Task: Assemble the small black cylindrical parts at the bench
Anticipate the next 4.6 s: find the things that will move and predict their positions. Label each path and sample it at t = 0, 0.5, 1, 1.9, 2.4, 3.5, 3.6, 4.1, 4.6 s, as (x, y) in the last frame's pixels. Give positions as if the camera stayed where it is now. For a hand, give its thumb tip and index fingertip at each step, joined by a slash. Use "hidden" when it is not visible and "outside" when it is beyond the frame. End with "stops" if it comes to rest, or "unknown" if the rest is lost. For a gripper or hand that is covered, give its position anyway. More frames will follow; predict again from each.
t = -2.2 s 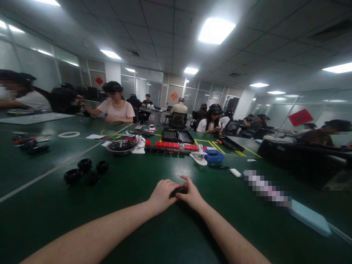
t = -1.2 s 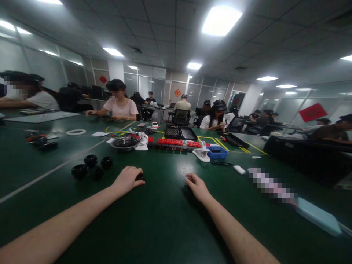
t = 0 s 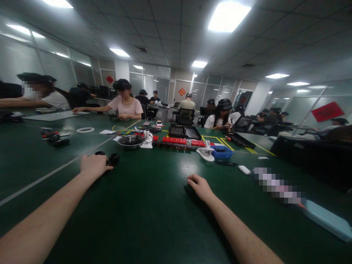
bunch of black cylindrical parts: (109, 159) (109, 159) (109, 159) (119, 154) (173, 159) (180, 161) stops
left hand: (113, 166)/(105, 164) (105, 144)/(97, 142) (77, 149)/(88, 149) (124, 149)/(126, 149) (172, 153)/(171, 152) (170, 151)/(167, 148) (166, 151)/(161, 147) (169, 157)/(161, 146) (175, 162)/(172, 148)
right hand: (189, 180)/(187, 180) (189, 180)/(186, 181) (165, 176)/(165, 169) (126, 153)/(131, 150) (176, 155)/(177, 154) (190, 155)/(189, 154) (192, 155)/(191, 154) (195, 156)/(195, 156) (194, 156)/(192, 158)

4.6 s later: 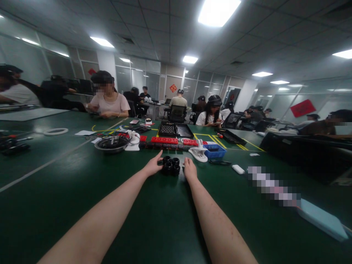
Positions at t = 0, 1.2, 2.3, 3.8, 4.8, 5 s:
small black cylindrical part: (166, 163) (151, 160) (173, 213) stops
left hand: (164, 166)/(161, 149) (153, 165)/(151, 156) (170, 230)/(177, 202) (172, 231)/(173, 209) (173, 230)/(172, 211) (171, 229)/(172, 212)
right hand: (186, 158)/(184, 160) (186, 158)/(182, 162) (186, 187)/(185, 179) (178, 222)/(169, 197) (172, 221)/(174, 190) (170, 223)/(170, 195)

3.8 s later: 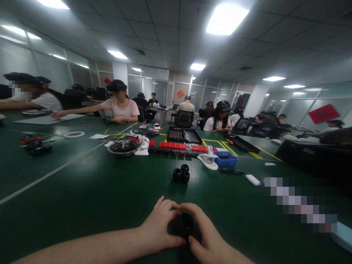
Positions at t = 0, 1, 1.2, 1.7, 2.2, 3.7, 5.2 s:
right hand: (191, 236)/(181, 207) (184, 234)/(185, 199) (182, 237)/(181, 204) (185, 236)/(183, 202) (189, 239)/(179, 211) (185, 231)/(183, 202) (185, 235)/(184, 200)

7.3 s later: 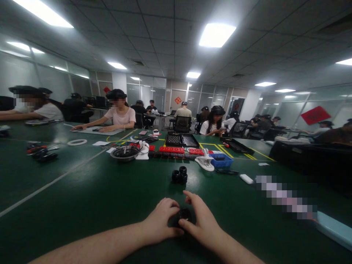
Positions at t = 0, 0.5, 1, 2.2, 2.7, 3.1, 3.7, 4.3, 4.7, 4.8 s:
right hand: (183, 222)/(184, 193) (187, 226)/(181, 196) (188, 229)/(180, 196) (182, 230)/(182, 193) (185, 233)/(180, 196) (179, 234)/(182, 193) (186, 232)/(181, 194) (189, 233)/(181, 195) (181, 235)/(181, 194) (179, 237)/(180, 194)

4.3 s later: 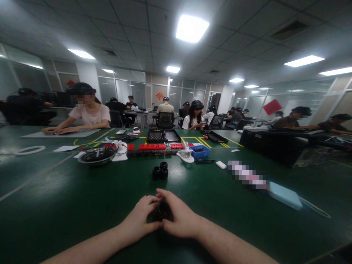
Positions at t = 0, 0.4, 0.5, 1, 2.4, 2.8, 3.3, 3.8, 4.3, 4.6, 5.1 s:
right hand: (166, 224)/(158, 190) (159, 228)/(158, 189) (156, 230)/(158, 189) (165, 222)/(157, 191) (243, 178)/(254, 165) (244, 179)/(257, 163) (244, 177)/(261, 165) (245, 178)/(259, 166) (154, 212)/(162, 196) (163, 221)/(155, 198) (158, 221)/(158, 193)

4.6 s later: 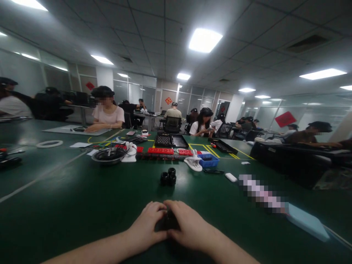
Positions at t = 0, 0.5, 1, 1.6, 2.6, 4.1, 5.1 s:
right hand: (172, 233)/(165, 206) (167, 232)/(168, 201) (171, 230)/(167, 199) (169, 225)/(168, 196) (170, 227)/(167, 200) (165, 226)/(170, 195) (174, 227)/(167, 200)

